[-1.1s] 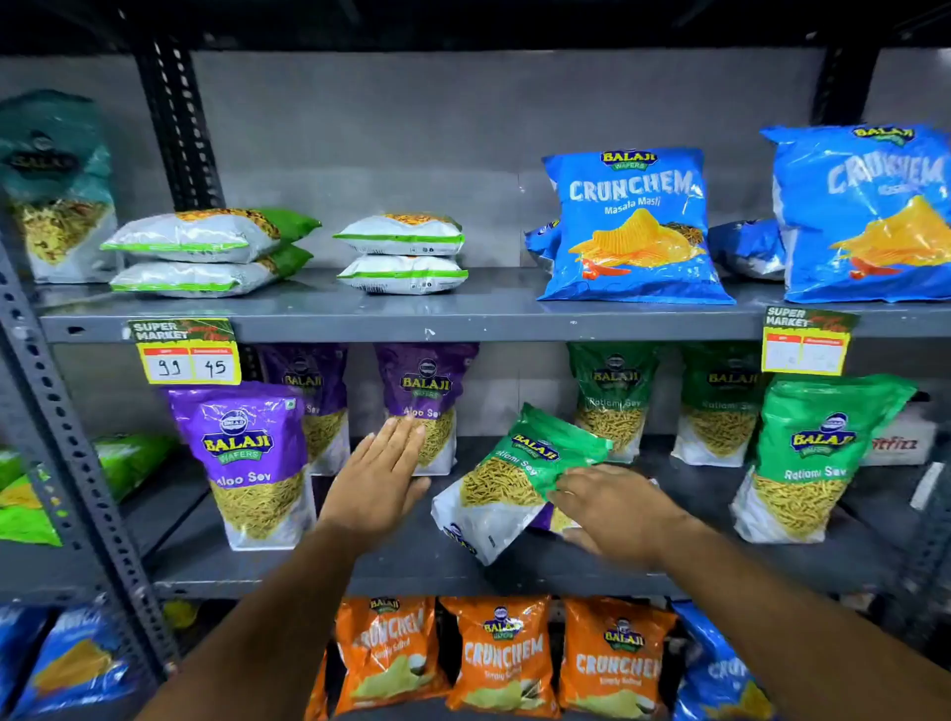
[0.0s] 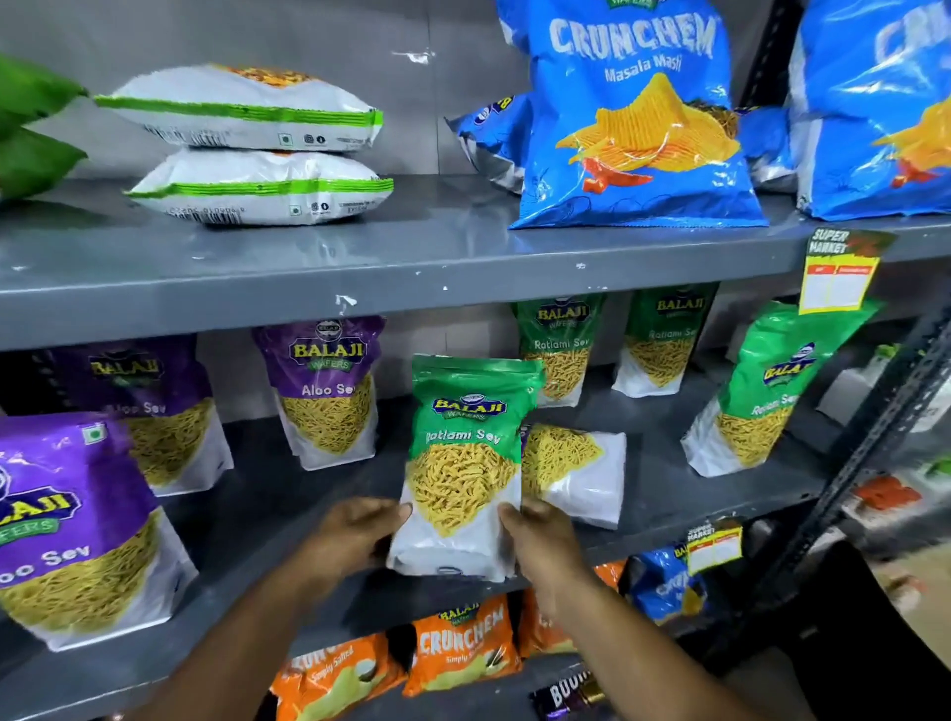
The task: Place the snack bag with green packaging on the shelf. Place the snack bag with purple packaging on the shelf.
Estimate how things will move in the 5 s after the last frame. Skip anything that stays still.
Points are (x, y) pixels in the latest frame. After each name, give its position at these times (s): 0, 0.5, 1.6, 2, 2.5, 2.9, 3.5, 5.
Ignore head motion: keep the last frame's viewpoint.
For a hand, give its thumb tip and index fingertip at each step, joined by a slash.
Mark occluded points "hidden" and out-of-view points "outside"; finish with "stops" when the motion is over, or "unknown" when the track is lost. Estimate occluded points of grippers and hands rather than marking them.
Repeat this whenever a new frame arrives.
green Ratlami Sev snack bag: (465, 464) (656, 423) (695, 431) (704, 427) stops
purple Aloo Sev snack bag: (553, 464) (553, 464) (553, 464) (553, 464) (535, 467) (529, 472) (401, 414) (327, 462)
left hand: (417, 515)/(424, 529) (651, 524)/(650, 488) (687, 521)/(682, 492) (579, 543)/(579, 535) (557, 503)/(560, 503) (530, 517)/(531, 511) (344, 490)/(368, 476) (261, 574)/(262, 541)
right hand: (507, 511)/(502, 522) (723, 459)/(697, 445) (724, 473)/(716, 450) (666, 521)/(653, 507) (546, 429)/(559, 424) (555, 442)/(560, 450) (454, 445)/(453, 458) (416, 519)/(415, 486)

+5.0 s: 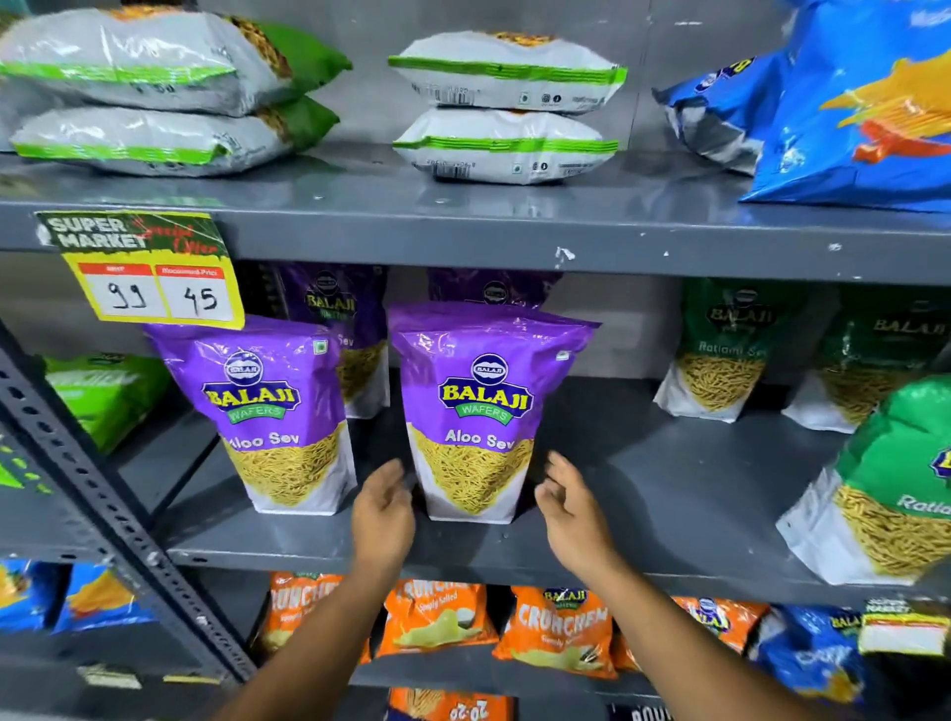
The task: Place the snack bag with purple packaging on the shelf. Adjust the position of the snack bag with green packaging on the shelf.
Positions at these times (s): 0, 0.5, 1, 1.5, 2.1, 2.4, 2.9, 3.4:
green Ratlami Sev snack bag: (896, 491) (896, 491) (908, 475) (793, 430) (799, 431) (806, 432) (821, 434) (821, 434)
left hand: (405, 500)/(408, 473) (687, 553)/(676, 522) (816, 567)/(849, 521) (736, 524)/(748, 480) (732, 516)/(737, 474) (732, 518)/(741, 478) (700, 537)/(690, 484) (434, 510)/(419, 473)
right hand: (545, 491)/(547, 460) (934, 612)/(938, 575) (919, 583)/(896, 531) (826, 540)/(794, 498) (827, 545)/(800, 498) (830, 545)/(808, 497) (835, 547)/(818, 498) (662, 568)/(640, 536)

